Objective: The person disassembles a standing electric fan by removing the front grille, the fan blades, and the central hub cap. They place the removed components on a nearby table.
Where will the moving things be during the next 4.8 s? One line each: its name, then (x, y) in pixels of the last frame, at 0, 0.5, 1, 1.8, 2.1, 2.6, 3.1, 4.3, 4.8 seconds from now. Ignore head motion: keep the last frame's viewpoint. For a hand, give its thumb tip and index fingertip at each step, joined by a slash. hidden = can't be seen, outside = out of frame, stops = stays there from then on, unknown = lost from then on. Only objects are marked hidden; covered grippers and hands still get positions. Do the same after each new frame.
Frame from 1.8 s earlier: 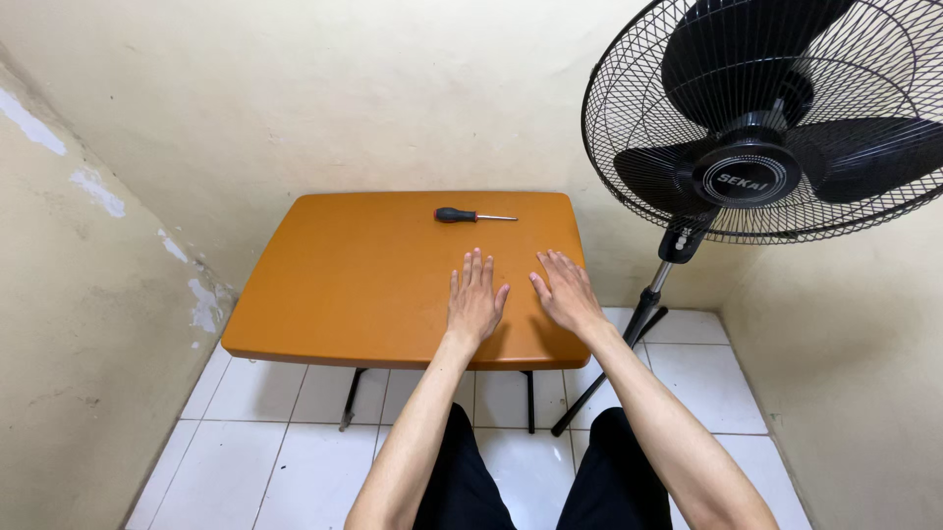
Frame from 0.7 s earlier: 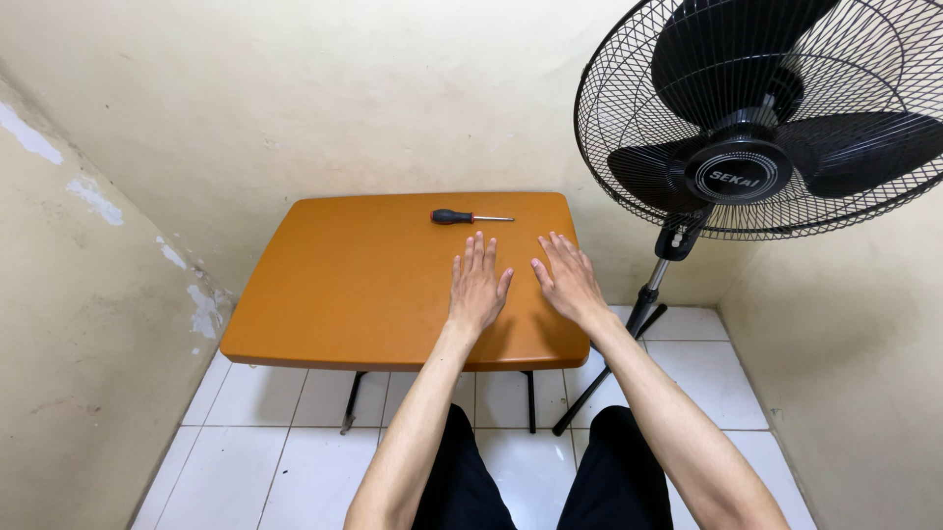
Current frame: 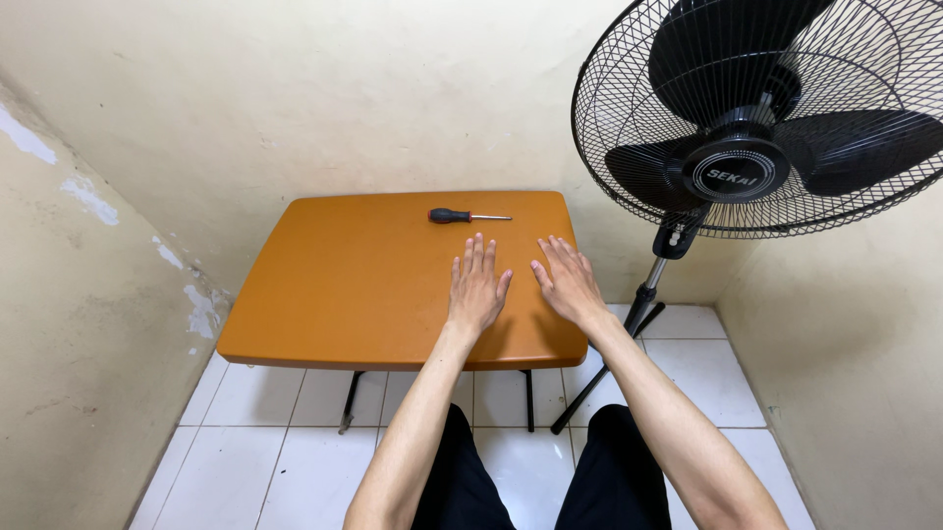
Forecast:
left hand: (508, 273)/(489, 242) (509, 273)/(490, 241) (510, 274)/(492, 245) (502, 275)/(485, 248) (496, 292)/(485, 269) (500, 206)/(490, 191) outside outside outside
right hand: (535, 266)/(545, 241) (535, 266)/(544, 241) (533, 264)/(541, 236) (522, 273)/(530, 249) (516, 285)/(524, 265) (521, 213)/(528, 191) outside outside outside

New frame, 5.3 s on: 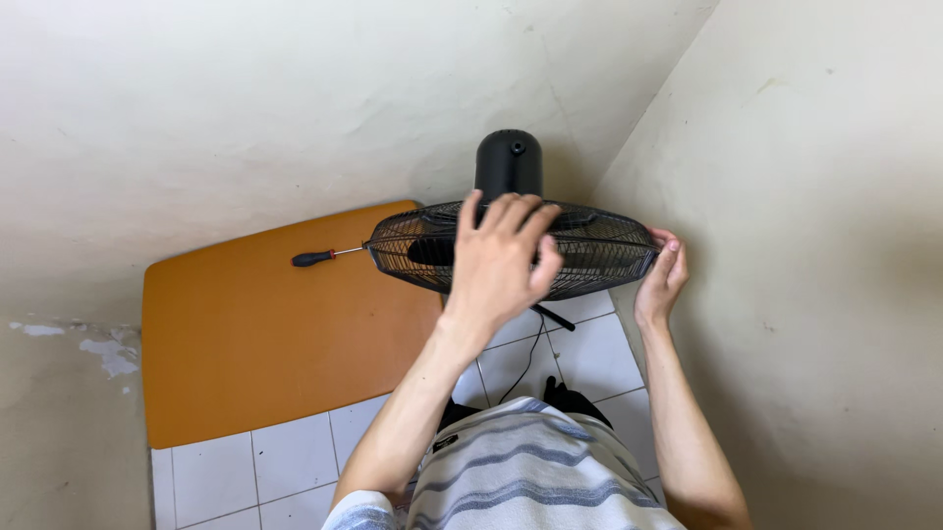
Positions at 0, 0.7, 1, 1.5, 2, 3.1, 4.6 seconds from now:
left hand: (550, 242)/(550, 211) (656, 251)/(630, 228) (656, 253)/(630, 234) (663, 252)/(631, 235) (660, 248)/(628, 234) (661, 249)/(631, 235) (405, 235)/(401, 207)
right hand: (675, 242)/(650, 232) (658, 241)/(644, 238) (653, 240)/(640, 239) (658, 236)/(642, 232) (666, 237)/(656, 239) (662, 236)/(655, 245) (412, 235)/(418, 209)

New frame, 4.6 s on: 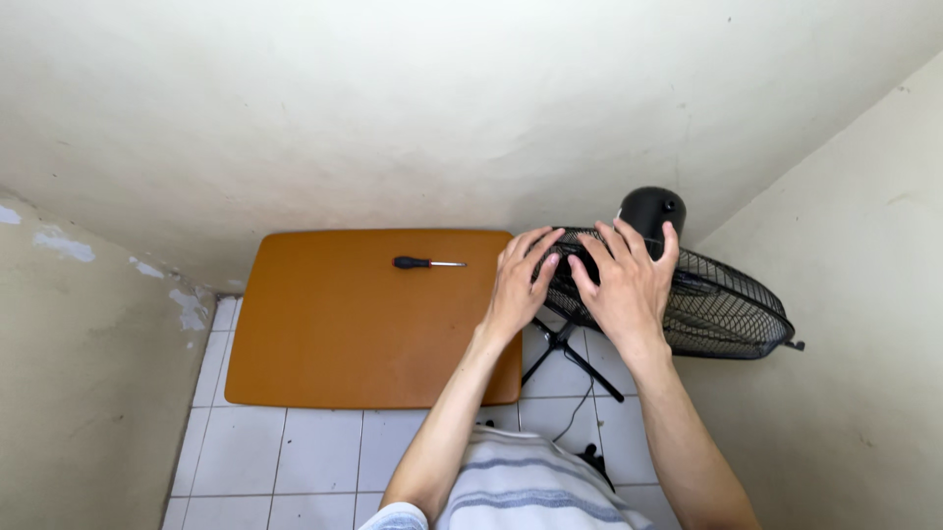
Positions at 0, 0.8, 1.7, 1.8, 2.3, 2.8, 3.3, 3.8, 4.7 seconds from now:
left hand: (555, 258)/(558, 232) (521, 251)/(537, 235) (531, 236)/(514, 227) (530, 237)/(512, 227) (508, 234)/(506, 242) (531, 262)/(497, 256) (537, 252)/(507, 252) (539, 253)/(500, 231) (625, 283)/(632, 244)
right hand: (573, 260)/(585, 237) (582, 257)/(593, 248) (579, 260)/(592, 251) (578, 259)/(590, 250) (578, 256)/(590, 249) (578, 259)/(590, 252) (581, 257)/(592, 252) (582, 260)/(596, 253) (710, 294)/(722, 279)

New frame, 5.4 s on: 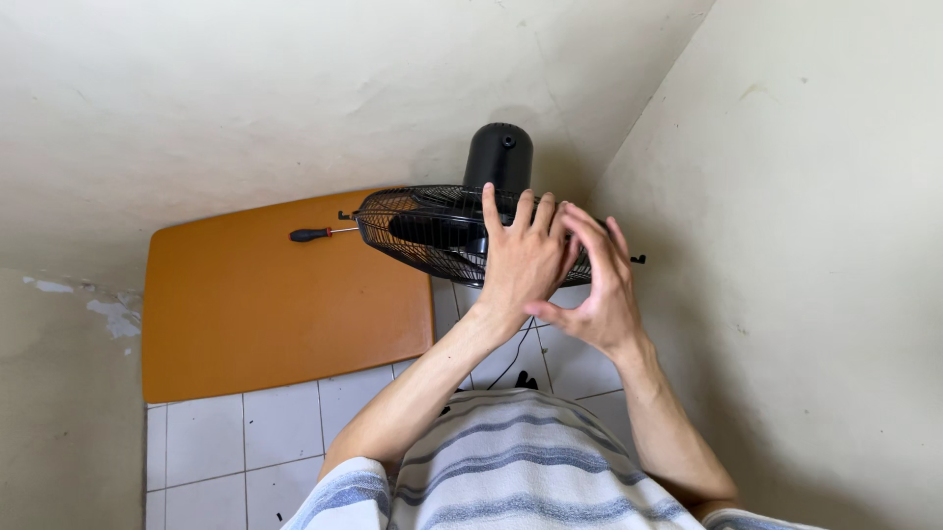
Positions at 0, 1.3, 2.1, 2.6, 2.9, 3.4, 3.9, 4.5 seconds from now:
left hand: (574, 239)/(556, 203) (610, 256)/(604, 230) (606, 262)/(603, 244) (573, 276)/(580, 239) (539, 280)/(526, 238) (534, 282)/(491, 245) (538, 295)/(491, 257) (535, 296)/(485, 258)
right hand: (540, 295)/(574, 223) (637, 254)/(616, 248) (617, 272)/(591, 267) (571, 267)/(571, 251) (558, 259)/(547, 244) (578, 266)/(557, 248) (573, 260)/(556, 245) (573, 270)/(554, 250)

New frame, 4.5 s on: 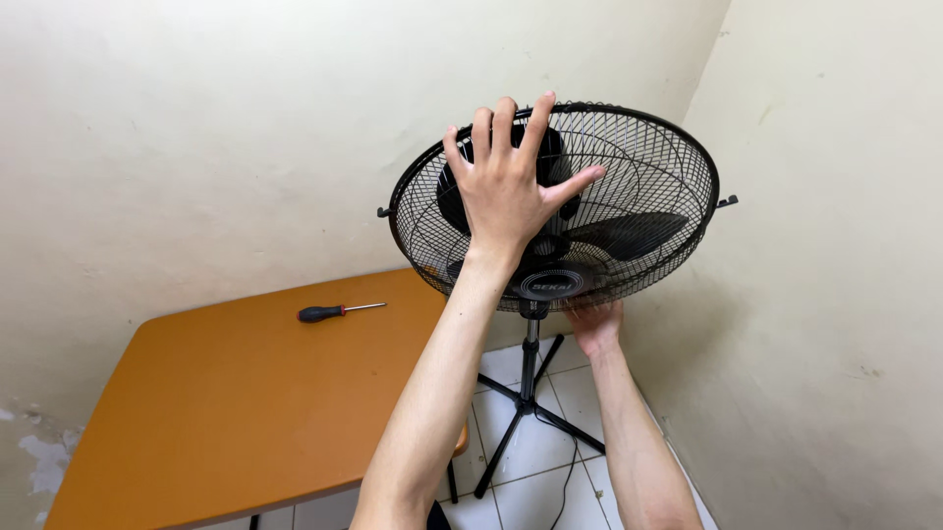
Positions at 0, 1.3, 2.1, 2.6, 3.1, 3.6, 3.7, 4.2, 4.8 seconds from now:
left hand: (602, 170)/(543, 95) (589, 158)/(542, 99) (470, 201)/(432, 154) (431, 270)/(439, 256) (473, 279)/(485, 279) (467, 285)/(460, 278) (461, 281)/(468, 279) (444, 265)/(474, 268) (428, 268)/(471, 268)
right hand: (616, 286)/(590, 273) (631, 184)/(651, 155) (550, 147)/(564, 98) (519, 160)/(529, 133) (517, 165)/(521, 119) (513, 163)/(519, 127) (514, 164)/(517, 125) (517, 169)/(517, 128) (612, 154)/(676, 102)

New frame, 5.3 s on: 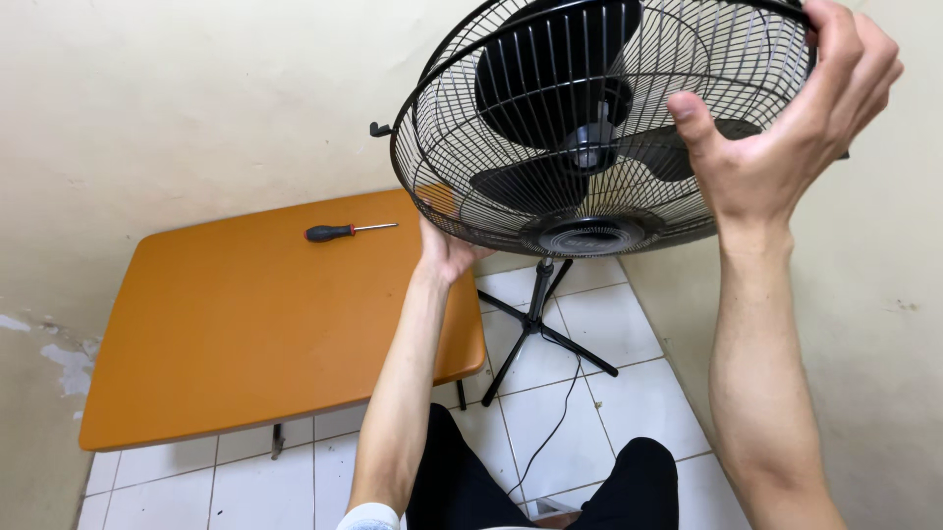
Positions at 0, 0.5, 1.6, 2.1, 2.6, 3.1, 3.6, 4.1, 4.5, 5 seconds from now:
black wire front fan grille: (601, 144) (579, 218) (591, 365) (588, 334) (583, 346) (567, 333) (575, 323) (604, 289) (593, 323) (588, 341)
left hand: (418, 198)/(471, 202) (380, 242)/(409, 241) (546, 247)/(530, 263) (587, 249)/(551, 254) (624, 261)/(580, 267) (635, 253)/(586, 253) (590, 257)/(539, 251) (469, 225)/(465, 245) (597, 230)/(566, 242) (610, 255)/(578, 257)
right hand: (681, 110)/(812, 17) (760, 207)/(755, 206) (626, 218)/(630, 211) (599, 221)/(612, 226) (640, 226)/(649, 223) (652, 217)/(664, 263) (687, 225)/(676, 264) (822, 206)/(779, 230) (660, 214)/(672, 218) (659, 241)/(661, 252)

